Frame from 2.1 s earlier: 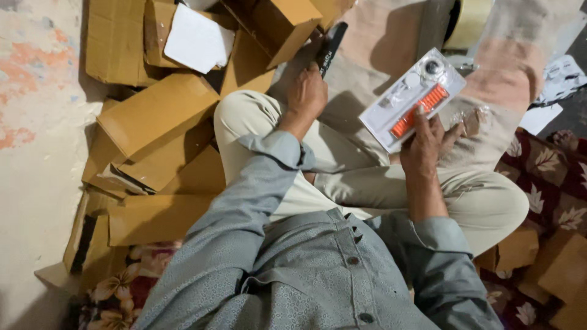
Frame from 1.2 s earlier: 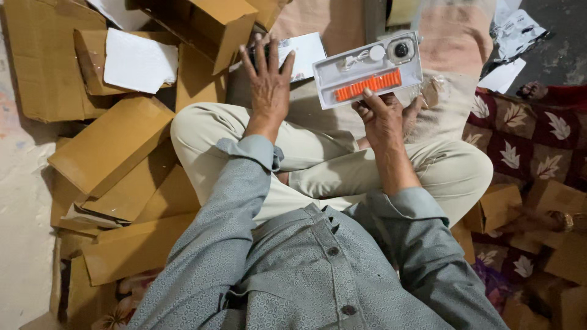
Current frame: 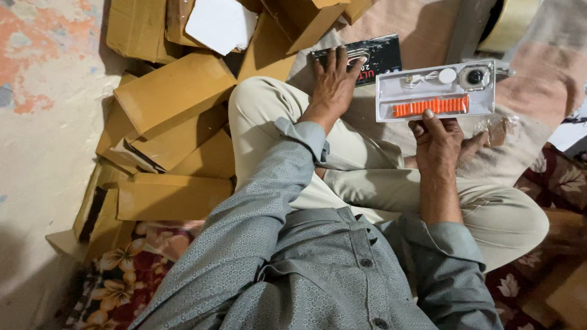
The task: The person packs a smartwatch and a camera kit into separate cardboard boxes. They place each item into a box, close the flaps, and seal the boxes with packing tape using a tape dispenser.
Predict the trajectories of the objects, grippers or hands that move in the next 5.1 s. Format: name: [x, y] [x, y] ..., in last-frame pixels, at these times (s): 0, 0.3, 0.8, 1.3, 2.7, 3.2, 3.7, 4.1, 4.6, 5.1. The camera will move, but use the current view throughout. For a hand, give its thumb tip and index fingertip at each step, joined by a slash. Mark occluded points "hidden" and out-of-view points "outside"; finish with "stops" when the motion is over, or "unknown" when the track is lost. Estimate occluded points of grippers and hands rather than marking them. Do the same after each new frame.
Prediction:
black smartwatch box lid: [358, 61] [357, 60] [357, 60] [361, 65] [404, 53] [430, 86] [418, 100] [397, 97] [420, 92] [405, 92]
white tray with smartwatch and orange strap: [435, 92] [433, 91] [432, 93] [435, 93] [424, 96] [422, 114] hidden hidden hidden hidden
closed brown cardboard box: [359, 8] [359, 8] [359, 8] [359, 8] [359, 8] [359, 8] [359, 8] [359, 8] [359, 8] outside
left hand: [345, 78]/[360, 57] [346, 78]/[361, 56] [344, 80]/[360, 55] [345, 99]/[356, 44] [380, 70]/[387, 66] [395, 120]/[409, 84] [367, 129]/[409, 94] [368, 68]/[362, 71] [377, 63]/[368, 57] outside
right hand: [431, 112]/[432, 107] [429, 113]/[429, 108] [428, 114]/[430, 109] [429, 115]/[432, 108] [425, 117]/[425, 111] [420, 118]/[416, 114] [448, 108]/[448, 98] [440, 111]/[437, 96] [419, 108]/[420, 103] [407, 111]/[393, 129]

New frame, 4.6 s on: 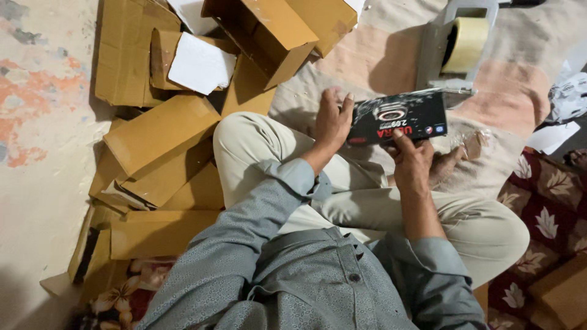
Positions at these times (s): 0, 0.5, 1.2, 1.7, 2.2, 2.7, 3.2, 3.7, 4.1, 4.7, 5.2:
black smartwatch box lid: [396, 117] [385, 117] [388, 120] [391, 120] [400, 120] [359, 127] stops
open brown cardboard box: [263, 36] [263, 36] [263, 36] [263, 36] [263, 36] [263, 36] [263, 36] [263, 36] [263, 36] [371, 82] [384, 82]
long white foam sheet: hidden hidden [327, 15] [332, 26] [338, 38] [390, 112] [400, 122] [397, 120] [398, 117] [423, 116] [426, 115]
long white foam sheet: hidden hidden [356, 21] [370, 21] [391, 20] [387, 42] stops
small white foam piece: hidden hidden hidden hidden hidden hidden [367, 12] [386, 4] [342, 91] [355, 156] [370, 61]
closed brown cardboard box: [326, 20] [319, 5] hidden hidden hidden hidden hidden hidden hidden hidden hidden
left hand: [353, 95]/[344, 89] [339, 35]/outside outside unknown
right hand: [397, 132]/[398, 127] [390, 134]/[378, 152] [381, 141]/[376, 149] [381, 142]/[377, 152] [394, 134]/[384, 136] [390, 131]/[390, 123] [402, 136]/[405, 128] [399, 131]/[402, 124] [399, 130]/[402, 125] [420, 133]/[425, 124] [424, 130]/[428, 125]

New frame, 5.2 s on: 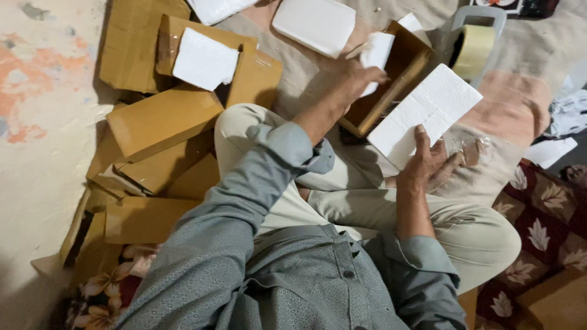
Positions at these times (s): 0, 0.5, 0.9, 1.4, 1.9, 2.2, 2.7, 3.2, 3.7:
open brown cardboard box: [387, 80] [364, 66] [314, 43] [302, 49] [303, 45] [300, 42] [344, 40] [351, 50] [351, 50]
long white foam sheet: [425, 116] [402, 117] [431, 114] [397, 126] [392, 121] [390, 120] [401, 113] [400, 112] [404, 107]
small white foam piece: [374, 59] [356, 53] [342, 48] [313, 32] [300, 22] [293, 16] [353, 27] [358, 40] [358, 40]
square white foam piece: [205, 60] [205, 60] [205, 60] [205, 60] [205, 60] [205, 60] [205, 60] [205, 60] [214, 33]
left hand: [379, 74]/[379, 64] [379, 108]/[396, 89] [332, 64]/[330, 50] [297, 46]/[297, 21] [301, 37]/[300, 17] [302, 27]/[303, 28] [341, 107]/[339, 95] [266, 59]/[277, 41] [212, 37]/[199, 22]
right hand: [422, 130]/[426, 126] [416, 140]/[412, 126] [436, 135]/[430, 132] [408, 145]/[398, 124] [403, 138]/[398, 127] [399, 137]/[395, 125] [404, 140]/[405, 134] [404, 135]/[407, 130] [410, 128]/[408, 120]

